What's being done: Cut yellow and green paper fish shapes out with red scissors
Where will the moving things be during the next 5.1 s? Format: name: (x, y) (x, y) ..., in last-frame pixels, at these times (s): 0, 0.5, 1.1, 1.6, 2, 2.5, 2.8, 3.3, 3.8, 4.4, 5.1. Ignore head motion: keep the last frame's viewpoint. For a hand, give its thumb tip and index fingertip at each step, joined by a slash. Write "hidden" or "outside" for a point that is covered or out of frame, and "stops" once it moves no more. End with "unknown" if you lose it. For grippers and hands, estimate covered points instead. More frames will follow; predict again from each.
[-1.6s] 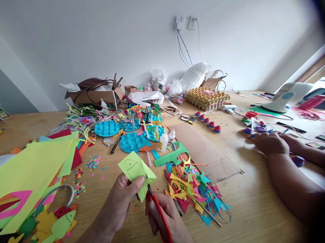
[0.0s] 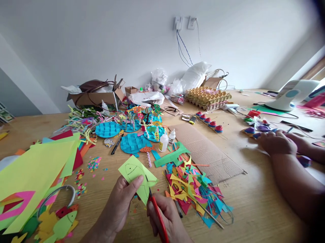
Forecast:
light green paper fish: (138, 178) (138, 181) (138, 182) (137, 182) (137, 185) (137, 185) (136, 187) (138, 188) (137, 187) (136, 192) (135, 193)
left hand: (146, 176)/(145, 178) (146, 177)/(145, 178) (146, 178)/(145, 180) (144, 177)/(143, 179) (146, 180)/(146, 183) (145, 180)/(144, 183) (145, 179)/(143, 182) (145, 180)/(144, 181) (145, 180)/(144, 182) (145, 180)/(143, 185) (143, 181)/(143, 186)
right hand: (147, 200)/(150, 218) (148, 199)/(147, 218) (147, 199)/(151, 220) (147, 201)/(149, 221) (147, 201)/(151, 220) (146, 203)/(151, 220) (145, 203)/(148, 223) (147, 203)/(150, 224) (147, 203)/(152, 222) (145, 204)/(152, 222) (145, 208)/(153, 223)

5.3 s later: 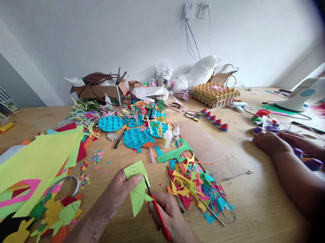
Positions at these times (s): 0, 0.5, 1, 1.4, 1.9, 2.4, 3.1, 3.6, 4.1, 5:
light green paper fish: (138, 187) (138, 189) (138, 189) (138, 191) (137, 191) (137, 193) (138, 194) (138, 193) (137, 196) (136, 198)

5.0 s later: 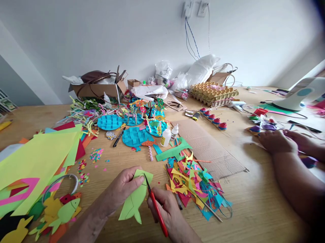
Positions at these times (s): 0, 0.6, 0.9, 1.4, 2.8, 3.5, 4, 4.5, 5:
light green paper fish: (136, 195) (133, 196) (133, 197) (130, 199) (124, 199) (116, 194) (135, 170) stops
red-handled scissors: (155, 203) (154, 203) (155, 204) (155, 204) (156, 207) (152, 209) (160, 197) (160, 201) (159, 201)
left hand: (147, 177)/(142, 184) (146, 177)/(138, 185) (146, 179)/(138, 186) (146, 181)/(137, 187) (144, 187)/(132, 188) (134, 191)/(126, 190) (146, 186)/(147, 190) (148, 169)/(143, 184) (147, 171)/(141, 185)
right hand: (146, 198)/(158, 212) (145, 199)/(158, 211) (147, 198)/(157, 211) (148, 198)/(158, 213) (146, 204)/(158, 218) (143, 207)/(158, 218) (153, 191)/(155, 208) (150, 193)/(155, 210) (153, 195)/(156, 213)

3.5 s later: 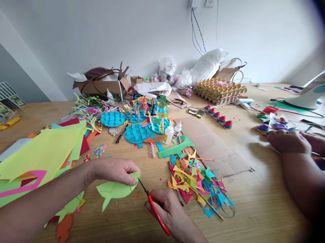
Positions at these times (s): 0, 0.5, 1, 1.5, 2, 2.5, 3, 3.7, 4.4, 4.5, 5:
light green paper fish: (118, 188) (137, 166) (135, 166) (135, 166) (135, 163) (134, 162) (135, 162) (137, 163) stops
red-handled scissors: (153, 205) (162, 193) (161, 196) (161, 197) (160, 197) stops
left hand: (136, 186)/(128, 185) (147, 182)/(149, 186) (150, 165)/(145, 180) (149, 167)/(143, 181) (148, 169)/(140, 181) (145, 167)/(138, 180) (146, 168)/(141, 179) (146, 171)/(139, 184) stops
right hand: (144, 202)/(159, 213) (155, 187)/(156, 204) (152, 189)/(156, 205) (154, 191)/(157, 208) (151, 192)/(159, 210) (150, 192)/(154, 209) (149, 192)/(160, 208) (151, 192)/(156, 209) (149, 193)/(159, 208) stops

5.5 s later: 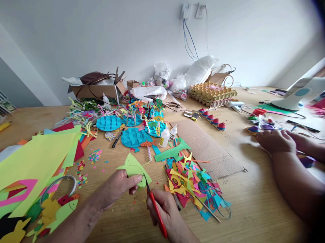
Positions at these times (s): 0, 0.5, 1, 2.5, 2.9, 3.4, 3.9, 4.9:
light green paper fish: (135, 169) (136, 169) (136, 170) (138, 174) (137, 174) (138, 176) (137, 178) (136, 181)

